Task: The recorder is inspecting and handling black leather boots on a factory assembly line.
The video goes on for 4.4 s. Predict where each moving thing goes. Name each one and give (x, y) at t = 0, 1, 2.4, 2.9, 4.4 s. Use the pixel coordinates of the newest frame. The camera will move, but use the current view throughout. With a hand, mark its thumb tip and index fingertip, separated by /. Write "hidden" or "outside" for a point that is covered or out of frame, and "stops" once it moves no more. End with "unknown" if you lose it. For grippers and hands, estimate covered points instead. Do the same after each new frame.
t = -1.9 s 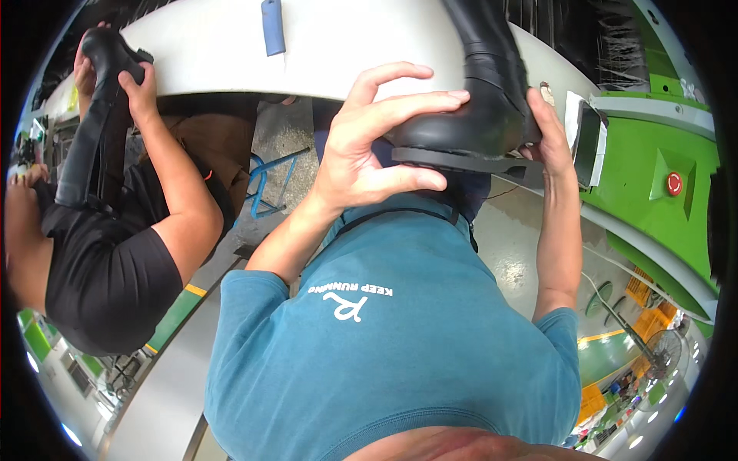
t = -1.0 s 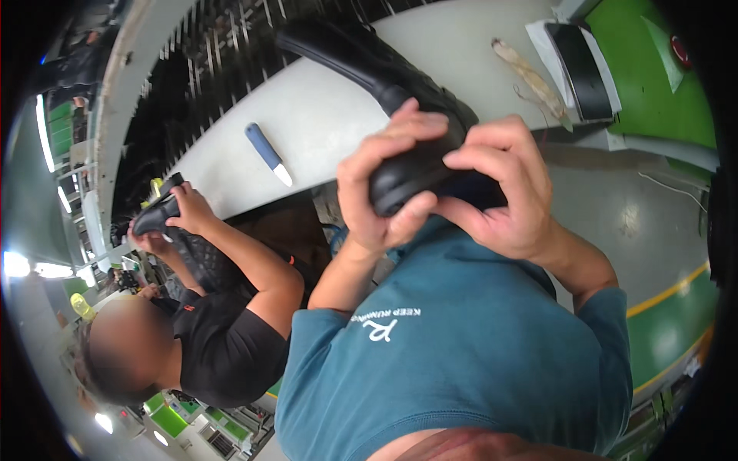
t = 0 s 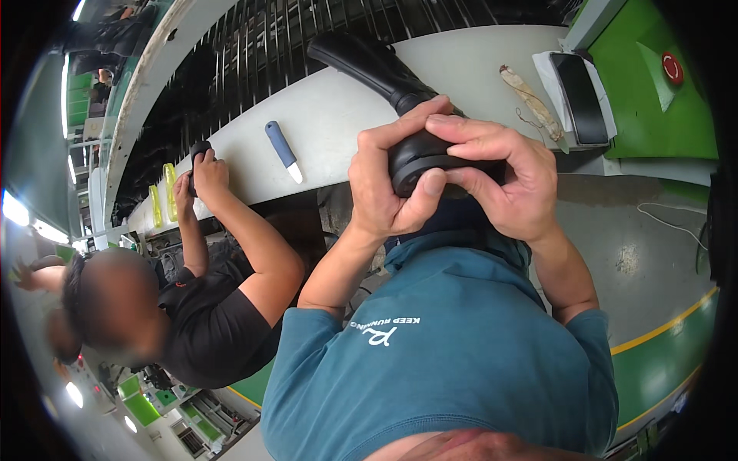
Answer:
black leather boot: (417, 109) (388, 137) (401, 130) (395, 127) (430, 142)
left hand: (445, 171)/(415, 116) (387, 217)/(373, 183) (418, 196)/(393, 178) (422, 207)/(393, 171) (245, 177)/(314, 149)
right hand: (445, 173)/(457, 147) (393, 210)/(384, 184) (427, 193)/(413, 170) (422, 192)/(391, 157) (480, 148)/(479, 78)

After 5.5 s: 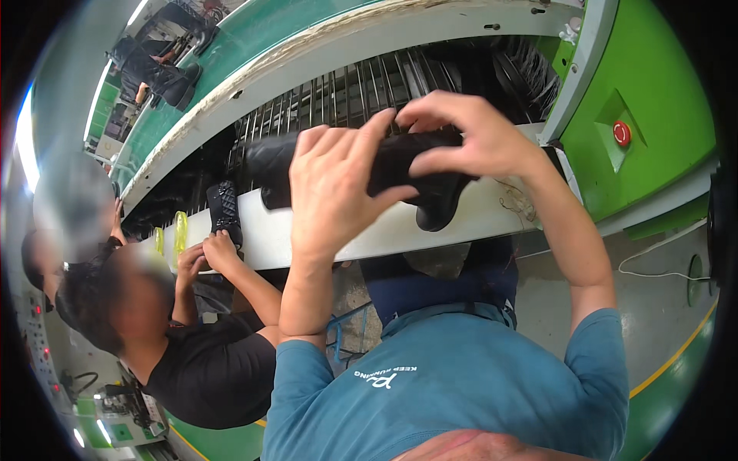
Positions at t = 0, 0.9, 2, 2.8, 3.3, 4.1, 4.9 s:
black leather boot: (392, 161) (386, 185) (401, 186) (390, 203) (392, 202) (392, 207) (396, 191)
left hand: (406, 193)/(395, 112) (403, 200)/(371, 165) (420, 203)/(392, 166) (416, 228)/(406, 185) (383, 248)/(388, 219) (421, 247)/(397, 217) (440, 238)/(440, 198)
right hand: (431, 159)/(409, 111) (435, 151)/(419, 143) (447, 143)/(425, 147) (423, 229)/(422, 187) (449, 233)/(438, 212) (433, 235)/(435, 215) (454, 236)/(451, 207)

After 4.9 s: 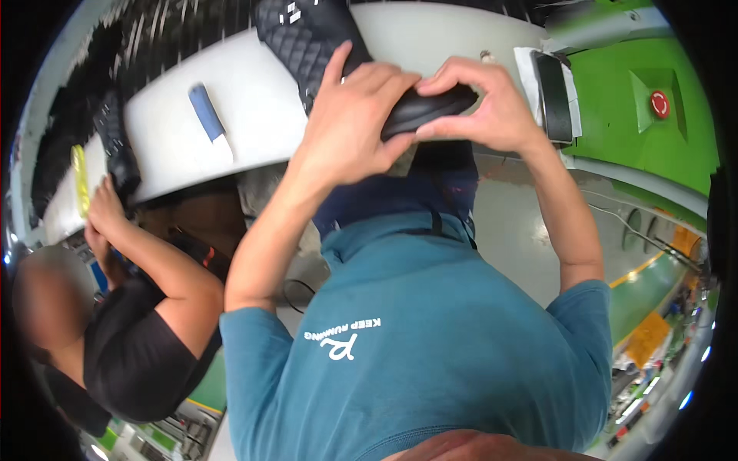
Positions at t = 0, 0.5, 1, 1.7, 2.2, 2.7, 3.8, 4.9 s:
black leather boot: (346, 63) (416, 53) (391, 53) (391, 46) (394, 49) (386, 50) (492, 29) (571, 39)
left hand: (407, 135)/(416, 79) (394, 126)/(287, 49) (357, 135)/(310, 94) (368, 129)/(356, 72) (377, 115)/(354, 74) (368, 117)/(349, 77) (400, 127)/(348, 66) outside
right hand: (431, 134)/(429, 94) (383, 131)/outside (412, 129)/(407, 98) (394, 121)/(403, 109) (410, 121)/(412, 74) (409, 116)/(421, 60) (500, 66)/(488, 23) (591, 70)/(587, 25)

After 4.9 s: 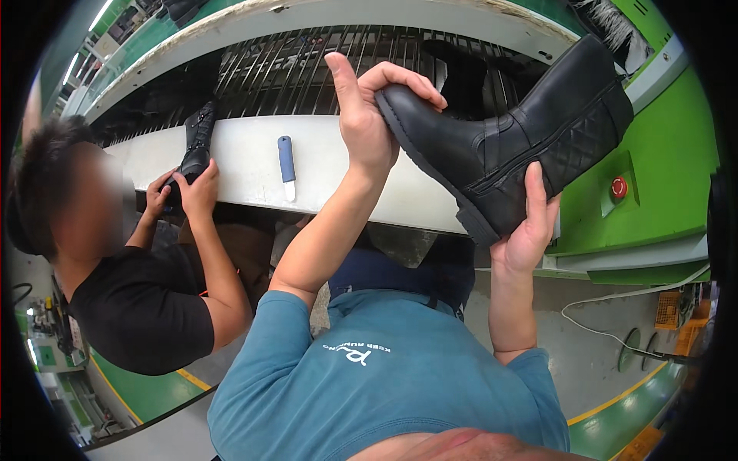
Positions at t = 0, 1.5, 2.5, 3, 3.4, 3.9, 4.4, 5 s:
black leather boot: (513, 150) (416, 162) (397, 183) (379, 212) (383, 212) (401, 191) (391, 210) (403, 210)
tape-wrapped knife: hidden (499, 184) (397, 159) (384, 162) (374, 165) (403, 162) (409, 171) (405, 172)
left hand: (318, 62)/(421, 92) (394, 207)/(385, 179) (402, 235)/(394, 194) (401, 236)/(386, 203) (400, 228)/(389, 206) (399, 225)/(392, 202) (402, 230)/(396, 195) (401, 222)/(394, 201)
right hand: (534, 169)/(546, 140) (493, 191)/(498, 180) (431, 111)/(402, 130) (421, 112)/(392, 137) (379, 112)/(374, 141) (423, 89)/(410, 120) (447, 113)/(422, 144) (406, 102)/(406, 137)

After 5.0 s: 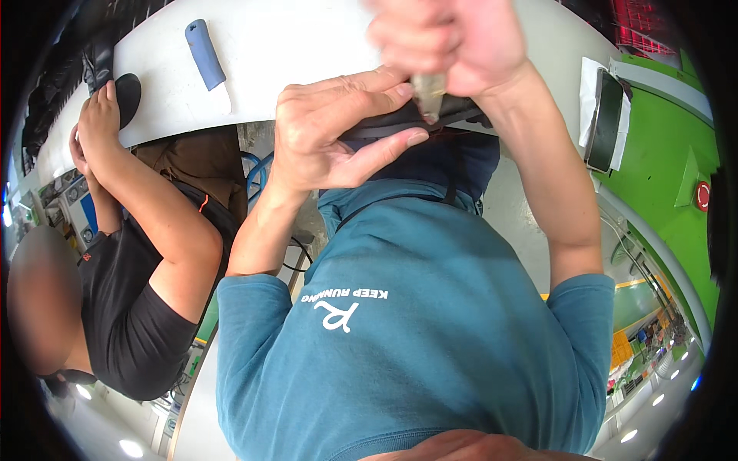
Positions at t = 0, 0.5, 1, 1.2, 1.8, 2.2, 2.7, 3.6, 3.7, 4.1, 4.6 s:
black leather boot: (415, 109) (413, 74) (438, 24) (434, 11) (611, 200) (588, 240) (583, 186) hidden hidden outside (585, 58)
tape-wrapped knife: (430, 63) (454, 55) (561, 74) (544, 74) hidden hidden hidden (562, 98) stops
left hand: (413, 130)/(398, 95) (401, 120)/(388, 79) (386, 91)/(364, 57) (321, 71)/(317, 51) unknown
right hand: outside outside (545, 65)/(556, 55) (546, 65)/(556, 47) (590, 213)/(578, 120) (569, 249)/(623, 148) (583, 191)/(583, 100) (352, 167)/outside (358, 138)/outside (390, 100)/outside unknown

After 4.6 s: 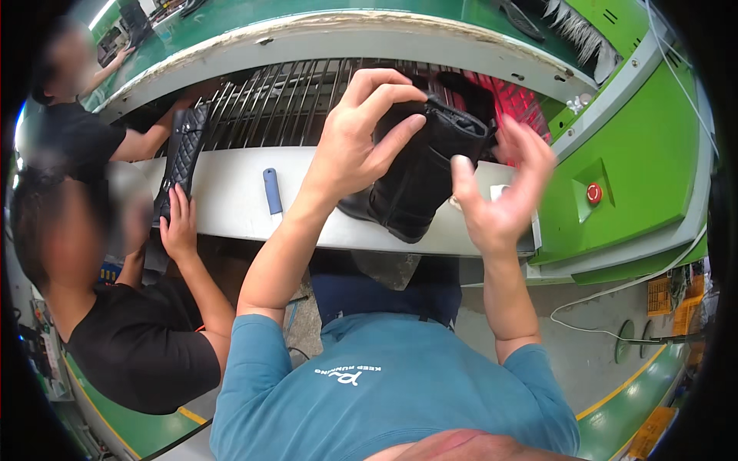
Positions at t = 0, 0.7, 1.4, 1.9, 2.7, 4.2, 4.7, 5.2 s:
black leather boot: (415, 167) (426, 150) (424, 156) (397, 175) (326, 188) (214, 17) stops
black shoe sole: (521, 21) (521, 21) (521, 21) (521, 21) (521, 21) (521, 21) (521, 21) outside
left hand: (416, 123)/(418, 97) (405, 138)/(404, 141) (402, 144)/(399, 145) (398, 146)/(367, 101) (373, 236)/(356, 205) (297, 25)/(288, 14) (457, 171)/(464, 167) (457, 174)/(463, 171)
right hand: (451, 167)/(491, 122) (397, 173)/(378, 188) (402, 165)/(387, 178) (379, 234)/(373, 241) (454, 206)/(456, 201) (456, 210)/(458, 207) (527, 57)/(531, 53) (491, 10)/(511, 8)

